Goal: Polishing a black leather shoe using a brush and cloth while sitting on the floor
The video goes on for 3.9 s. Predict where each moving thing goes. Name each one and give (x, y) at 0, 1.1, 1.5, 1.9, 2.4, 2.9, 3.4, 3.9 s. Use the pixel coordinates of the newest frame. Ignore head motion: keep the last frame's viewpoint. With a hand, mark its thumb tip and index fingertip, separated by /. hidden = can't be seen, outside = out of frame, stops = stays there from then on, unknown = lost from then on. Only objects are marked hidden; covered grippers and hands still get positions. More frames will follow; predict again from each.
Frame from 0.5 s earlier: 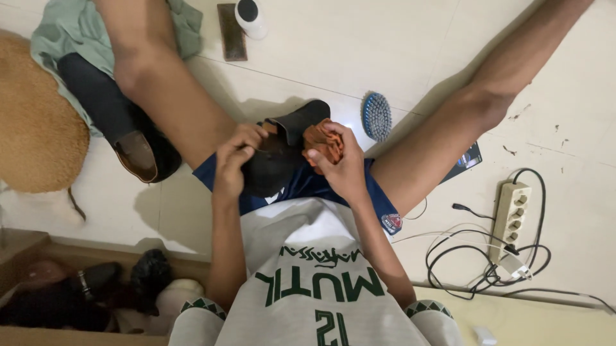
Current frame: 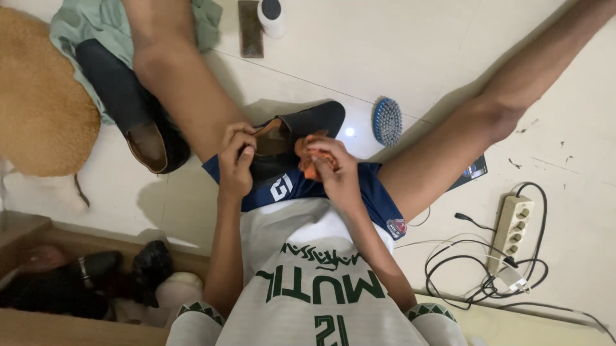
black leather loafer: (294, 137) (303, 130) (304, 130) (304, 131) (303, 133) stops
orange polishing cloth: (314, 156) (301, 151) (303, 151) (301, 153) (303, 150) (304, 155) (304, 163) (299, 161)
left hand: (248, 142)/(252, 152) (265, 131)/(265, 137) (267, 133)/(266, 141) (266, 131)/(265, 140) (263, 128)/(265, 137) (266, 131)/(266, 140) stops
right hand: (314, 157)/(308, 146) (295, 156)/(285, 138) (288, 154)/(281, 145) (288, 152)/(285, 145) (290, 142)/(287, 145) (308, 141)/(306, 134) (292, 166)/(289, 152) (292, 152)/(289, 153)

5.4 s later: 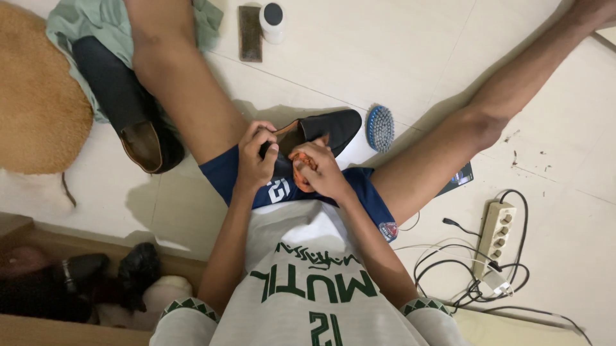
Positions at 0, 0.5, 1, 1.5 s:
right hand: (297, 160)/(288, 155) (297, 161)/(294, 156) (305, 153)/(301, 150) (300, 162)/(297, 160)

